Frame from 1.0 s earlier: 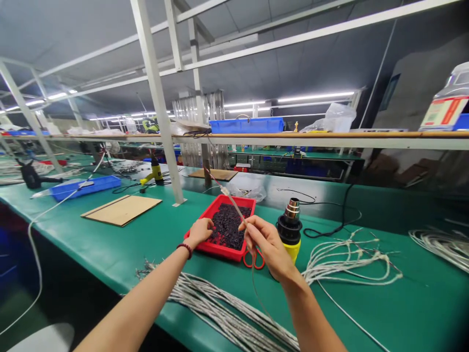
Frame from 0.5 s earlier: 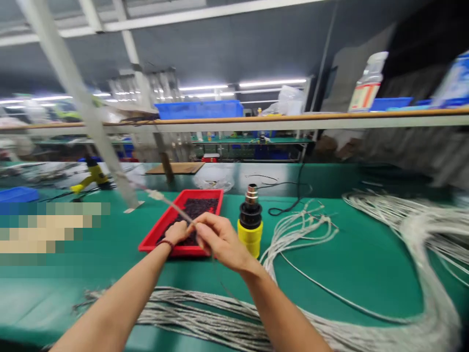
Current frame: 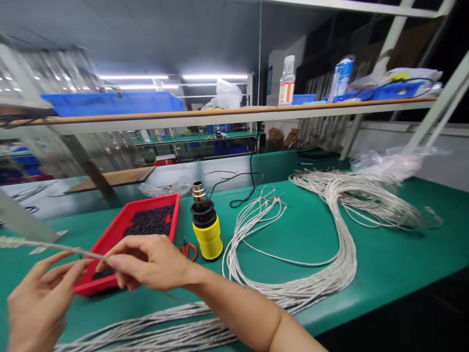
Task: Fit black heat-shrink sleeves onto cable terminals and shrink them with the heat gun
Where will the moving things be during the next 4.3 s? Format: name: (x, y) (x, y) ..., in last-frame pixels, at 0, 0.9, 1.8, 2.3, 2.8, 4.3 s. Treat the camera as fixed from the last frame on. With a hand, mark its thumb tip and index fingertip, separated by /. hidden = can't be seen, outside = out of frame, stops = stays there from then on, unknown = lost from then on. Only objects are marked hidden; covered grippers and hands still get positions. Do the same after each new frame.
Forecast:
white braided cable with terminal wires: (95, 256) outside outside outside outside outside
left hand: (89, 260)/(73, 255) outside unknown
right hand: (106, 265)/(101, 273) outside outside outside outside outside

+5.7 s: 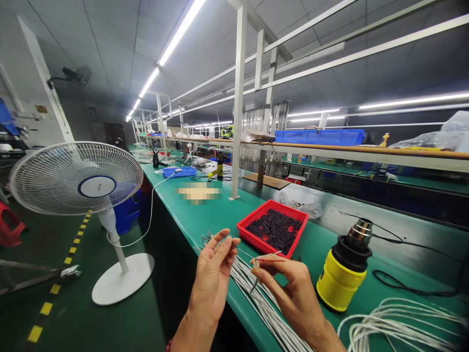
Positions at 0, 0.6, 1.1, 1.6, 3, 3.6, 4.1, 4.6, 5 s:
small black heat-shrink sleeve: (232, 242) (242, 247) (239, 246) (236, 240) (241, 247) (239, 248) (241, 250) (250, 251) hidden
left hand: (231, 239)/(227, 232) (242, 244)/(235, 240) (241, 243)/(234, 238) (247, 243)/(237, 231) (252, 248)/(238, 229) (250, 249)/(235, 229) (250, 251)/(233, 228) (248, 246)/(232, 226) (241, 244)/(232, 227)
right hand: (256, 271)/(252, 268) (257, 268)/(252, 266) (254, 268)/(251, 270) (255, 266)/(252, 269) (254, 268)/(247, 270) (253, 269)/(250, 275) stops

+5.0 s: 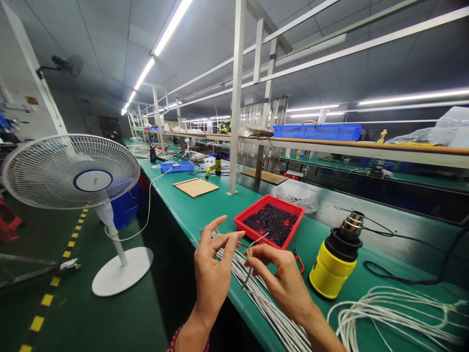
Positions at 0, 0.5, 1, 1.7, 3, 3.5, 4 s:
white braided cable with terminal wires: (248, 276) (248, 277) (252, 264) (265, 253) (362, 272) (355, 265) (342, 263)
left hand: (236, 234)/(228, 219) (236, 238)/(231, 219) (257, 251)/(254, 231) (271, 257)/(273, 254) (318, 266)/(321, 253) (283, 276)/(286, 271) (283, 283)/(286, 280)
right hand: (250, 257)/(246, 264) (249, 259)/(245, 266) (260, 246)/(255, 245) (279, 241)/(272, 224) (387, 242)/(359, 255) (410, 220)/(389, 239) (389, 222)/(370, 236)

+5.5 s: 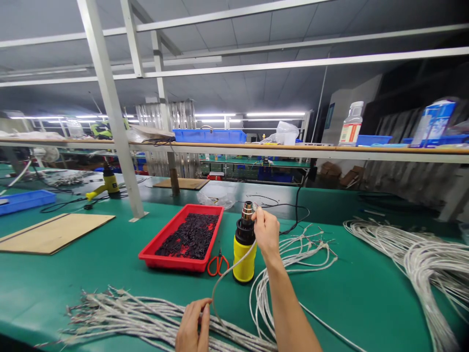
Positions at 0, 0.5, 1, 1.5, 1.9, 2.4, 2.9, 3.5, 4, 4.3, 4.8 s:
white braided cable with terminal wires: (243, 257) (245, 258) (248, 257) (252, 257) (254, 257) (250, 252) (256, 251) (243, 251) stops
right hand: (261, 207)/(252, 221) (264, 207)/(257, 220) (268, 206)/(260, 219) (271, 206)/(265, 220) (273, 205)/(268, 221) (256, 209)/(253, 214) (254, 204)/(257, 211) (259, 204)/(256, 217) stops

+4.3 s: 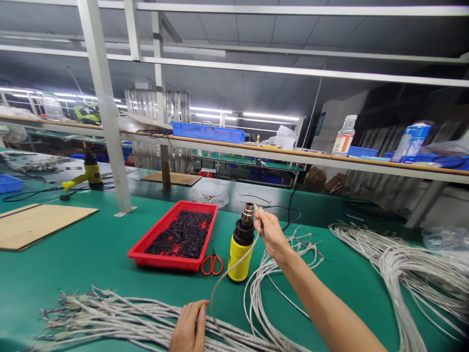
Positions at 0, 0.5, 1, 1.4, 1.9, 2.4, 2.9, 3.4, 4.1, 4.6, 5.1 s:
white braided cable with terminal wires: (245, 254) (248, 254) (262, 252) (281, 239) (281, 238) (285, 236) (286, 237) (269, 238) (268, 243) (267, 247) (273, 250)
right hand: (260, 205)/(255, 218) (263, 207)/(259, 219) (265, 212)/(262, 211) (265, 205)/(264, 208) (263, 205)/(262, 210) (265, 203)/(265, 210) (264, 203)/(264, 209) (262, 208)/(262, 215) (257, 211)/(256, 219) (256, 212)/(259, 220) (268, 210)/(269, 218)

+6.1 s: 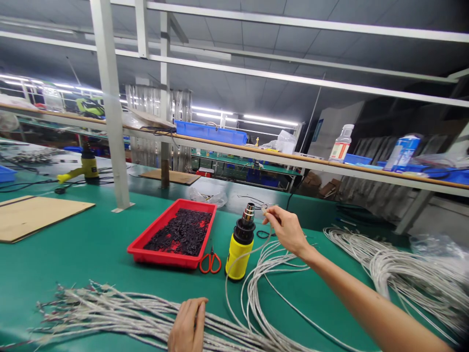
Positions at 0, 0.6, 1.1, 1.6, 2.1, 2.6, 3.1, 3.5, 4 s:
white braided cable with terminal wires: (262, 245) (256, 249) (257, 249) (283, 252) (273, 341) outside outside outside outside
left hand: (203, 306)/(210, 303) (204, 306)/(210, 303) (203, 306)/(210, 302) (204, 308)/(209, 303) (208, 314)/(212, 305) outside outside outside (205, 351)/(214, 345)
right hand: (266, 213)/(264, 218) (257, 210)/(258, 219) (257, 212)/(259, 220) (291, 219)/(288, 223) (279, 343)/outside outside outside outside outside

